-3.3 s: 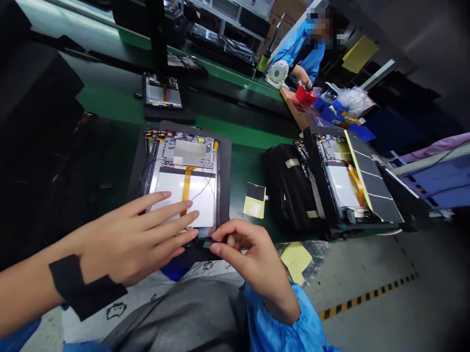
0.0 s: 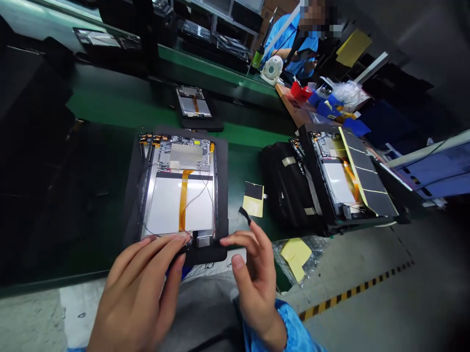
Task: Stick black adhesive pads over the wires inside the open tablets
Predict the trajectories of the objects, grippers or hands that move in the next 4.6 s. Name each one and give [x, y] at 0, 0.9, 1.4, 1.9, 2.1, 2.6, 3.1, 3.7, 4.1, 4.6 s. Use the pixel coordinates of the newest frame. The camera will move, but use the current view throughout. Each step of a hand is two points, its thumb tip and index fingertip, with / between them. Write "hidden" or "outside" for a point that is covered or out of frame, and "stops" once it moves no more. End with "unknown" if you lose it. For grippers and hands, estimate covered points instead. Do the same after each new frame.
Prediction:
black adhesive strip: [245, 215] hidden hidden hidden hidden hidden hidden hidden hidden [250, 236]
left hand: [176, 258]/[185, 238] [188, 251]/[201, 243] [190, 253]/[202, 247] [185, 257]/[199, 239] [177, 262]/[194, 246] [183, 252]/[201, 240] [174, 255]/[192, 242] [195, 277]/[203, 265] [189, 249]/[199, 229] [227, 197]/[217, 201]
right hand: [236, 255]/[250, 224] [244, 256]/[210, 239] [233, 255]/[204, 236] [223, 268]/[204, 236] [223, 271]/[205, 236] [233, 263]/[218, 233] [205, 275]/[210, 231] [204, 288]/[197, 270] [235, 333]/outside [254, 242]/[255, 237]

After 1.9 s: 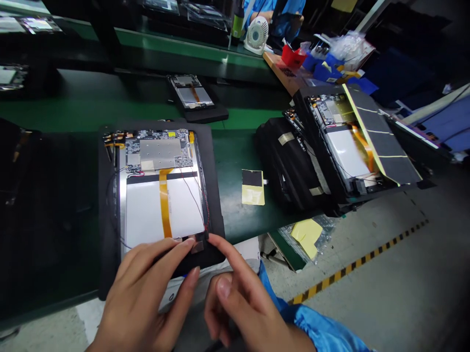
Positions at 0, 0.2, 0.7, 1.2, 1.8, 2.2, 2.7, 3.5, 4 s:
black adhesive strip: hidden hidden hidden hidden hidden hidden [244, 237] [213, 206] [210, 199]
left hand: [179, 265]/[190, 244] [167, 274]/[181, 255] [175, 260]/[193, 245] [165, 265]/[183, 249] [176, 301]/[189, 281] [167, 265]/[186, 235] [217, 192]/[208, 197] [208, 169]/[219, 176] [206, 190]/[208, 190]
right hand: [217, 279]/[200, 237] [216, 282]/[201, 237] [230, 268]/[214, 232] [203, 282]/[205, 232] [173, 331]/[160, 309] unknown

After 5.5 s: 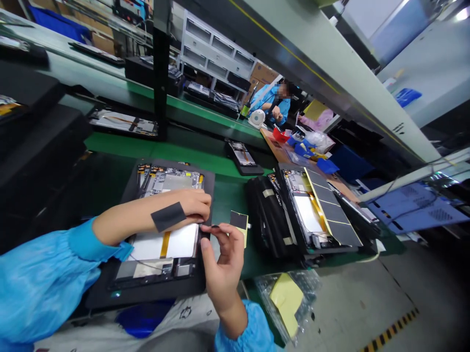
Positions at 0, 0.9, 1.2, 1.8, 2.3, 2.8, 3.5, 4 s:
black adhesive strip: [211, 228] [212, 233] [202, 226] [202, 220] [208, 218] [200, 220] [199, 219] [196, 229]
left hand: [206, 216]/[202, 225] [202, 208]/[197, 212] [204, 207]/[197, 211] [204, 206]/[197, 211] [205, 206]/[197, 210] [204, 202]/[198, 210] [204, 203]/[198, 210] [206, 207]/[195, 209]
right hand: [207, 240]/[218, 228] [204, 238]/[206, 232] [197, 229]/[200, 228] [194, 255]/[201, 220] [204, 236]/[209, 219] [194, 226]/[199, 225] [191, 255]/[187, 229] [185, 283]/[191, 258]

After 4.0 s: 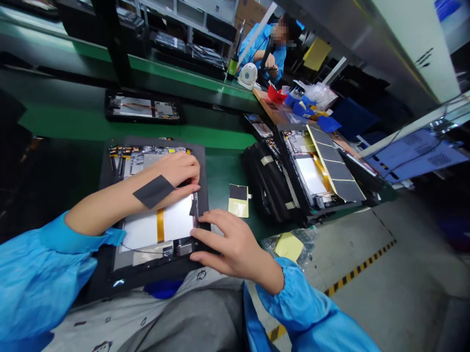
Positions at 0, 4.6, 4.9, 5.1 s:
open tablet on black foam tray: hidden [157, 188] [124, 195] [124, 195]
left hand: [200, 184]/[189, 187] [109, 207]/[118, 184] [67, 248]/[67, 219] [52, 269]/[49, 247]
right hand: [189, 261]/[192, 236] [171, 235]/[196, 202] [142, 314]/[151, 300] [142, 297]/[150, 287]

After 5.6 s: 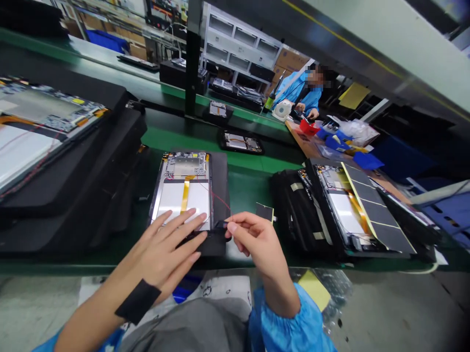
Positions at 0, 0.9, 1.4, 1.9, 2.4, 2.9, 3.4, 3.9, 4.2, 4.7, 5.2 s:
black adhesive strip: hidden hidden hidden hidden hidden hidden [139, 267] [174, 225] [215, 207] [196, 213] [203, 213]
small black speaker module: [221, 227] [199, 231] [197, 230] hidden hidden hidden hidden hidden [199, 229] [199, 229] hidden
left hand: [187, 246]/[204, 234] [173, 239]/[191, 227] [171, 238]/[193, 224] [190, 237]/[204, 221] [193, 242]/[207, 220] [189, 258]/[207, 223] [185, 258]/[204, 215] [195, 257]/[208, 226] [174, 246]/[185, 231] [184, 227]/[191, 227] [191, 235]/[199, 226]
right hand: [222, 225]/[223, 228] [201, 233]/[200, 230] [201, 231]/[197, 234] [203, 225]/[193, 223] [139, 265]/[136, 276] [148, 283]/[140, 276] [150, 271]/[139, 273] [185, 217]/[178, 222] [219, 205]/[209, 203] [207, 213]/[197, 212] [213, 215]/[201, 210]

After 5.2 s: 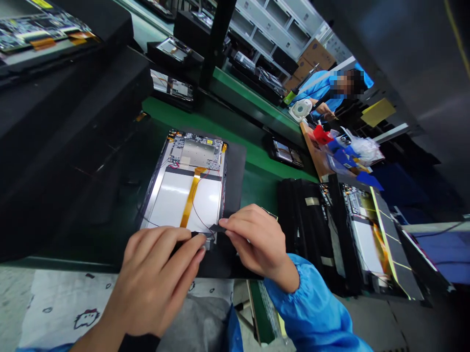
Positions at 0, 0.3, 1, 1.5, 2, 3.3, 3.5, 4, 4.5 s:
black adhesive strip: [216, 228] [204, 232] [204, 236] stops
left hand: [192, 249]/[204, 239] [187, 253]/[202, 242] [180, 254]/[201, 244] [182, 250]/[201, 246] [181, 250]/[199, 246] [180, 258]/[200, 244] [186, 256]/[203, 243] [186, 241]/[208, 242] [185, 241]/[203, 244]
right hand: [228, 232]/[214, 226] [214, 243]/[203, 240] [224, 235]/[207, 242] [221, 243]/[207, 245] [219, 238]/[207, 241] [223, 252]/[209, 247] [221, 267]/[211, 244] [224, 272]/[212, 243] [217, 266]/[213, 240]

